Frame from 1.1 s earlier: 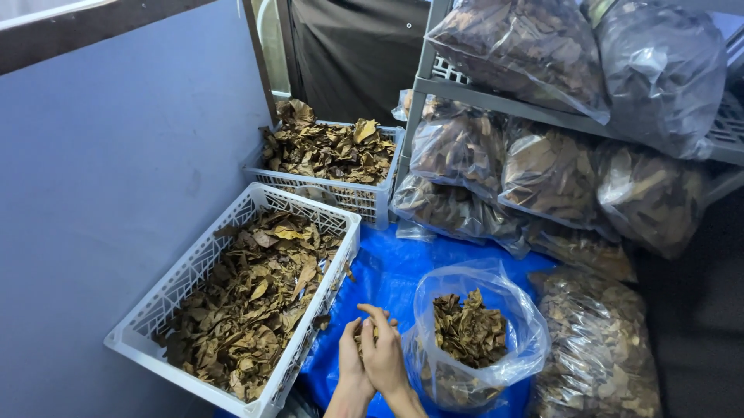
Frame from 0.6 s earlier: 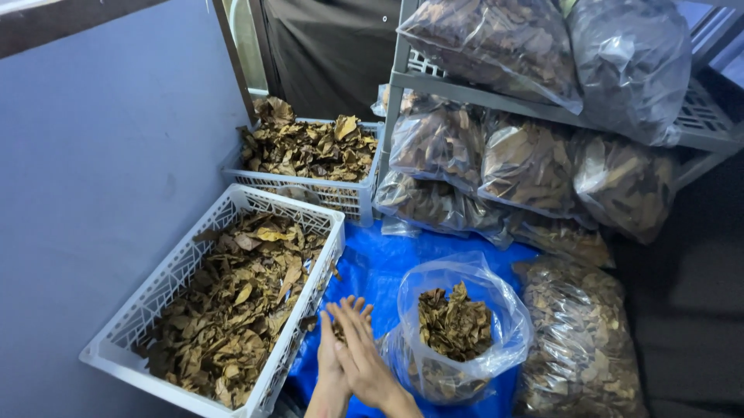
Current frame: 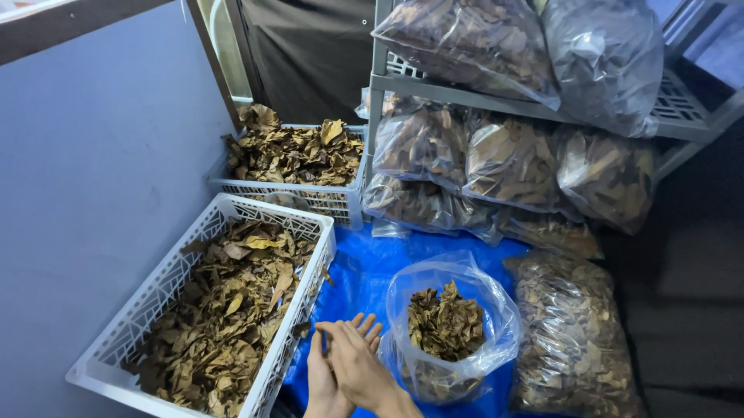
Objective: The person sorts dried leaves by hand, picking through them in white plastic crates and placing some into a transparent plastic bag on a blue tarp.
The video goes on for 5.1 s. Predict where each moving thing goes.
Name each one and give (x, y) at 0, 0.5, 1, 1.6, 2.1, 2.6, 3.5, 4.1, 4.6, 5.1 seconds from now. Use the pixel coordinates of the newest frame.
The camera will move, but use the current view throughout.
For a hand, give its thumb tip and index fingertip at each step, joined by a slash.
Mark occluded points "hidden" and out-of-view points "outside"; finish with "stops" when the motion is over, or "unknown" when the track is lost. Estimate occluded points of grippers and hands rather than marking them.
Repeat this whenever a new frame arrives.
open transparent plastic bag of leaves: (450, 329) (450, 329) (438, 336) (438, 342) (443, 346) (450, 340) (455, 327) stops
handful of crushed dried leaves: (337, 346) (388, 319) hidden hidden hidden hidden hidden hidden hidden hidden
left hand: (317, 324)/(362, 310) (370, 285)/(373, 329) (467, 322)/(453, 289) (465, 342)/(445, 310) (482, 323)/(464, 297) (395, 376)/(406, 372) (236, 345)/(239, 305) (242, 325)/(236, 301) (243, 321)/(239, 293) (246, 323)/(241, 293)
right hand: (326, 342)/(311, 325) (393, 318)/(399, 273) (497, 293)/(492, 293) (505, 297)/(503, 314) (519, 301)/(506, 299) (425, 352)/(420, 305) (431, 316)/(421, 293) (254, 303)/(257, 287) (251, 258)/(209, 256) (245, 251)/(230, 245)

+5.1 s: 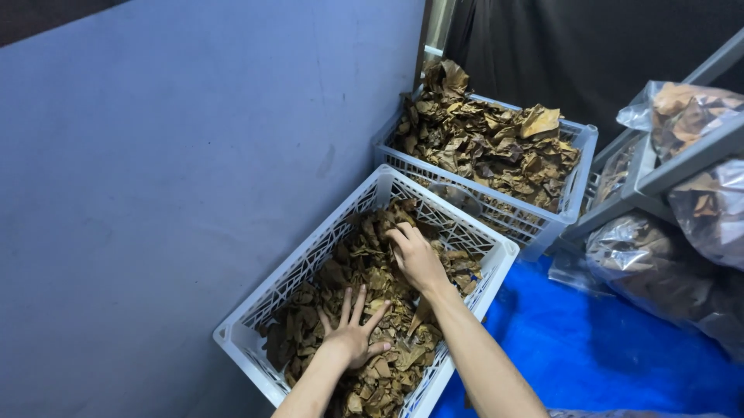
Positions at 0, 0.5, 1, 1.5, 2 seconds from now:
handful of dried brown leaves: (401, 236) (434, 263) (573, 385) outside outside
left hand: (392, 345)/(387, 300) (394, 348)/(388, 304) (424, 336)/(422, 313) (520, 403)/(548, 381) (512, 401)/(523, 389)
right hand: (401, 249)/(387, 237) (443, 251)/(431, 231) (587, 371)/(578, 346) outside outside

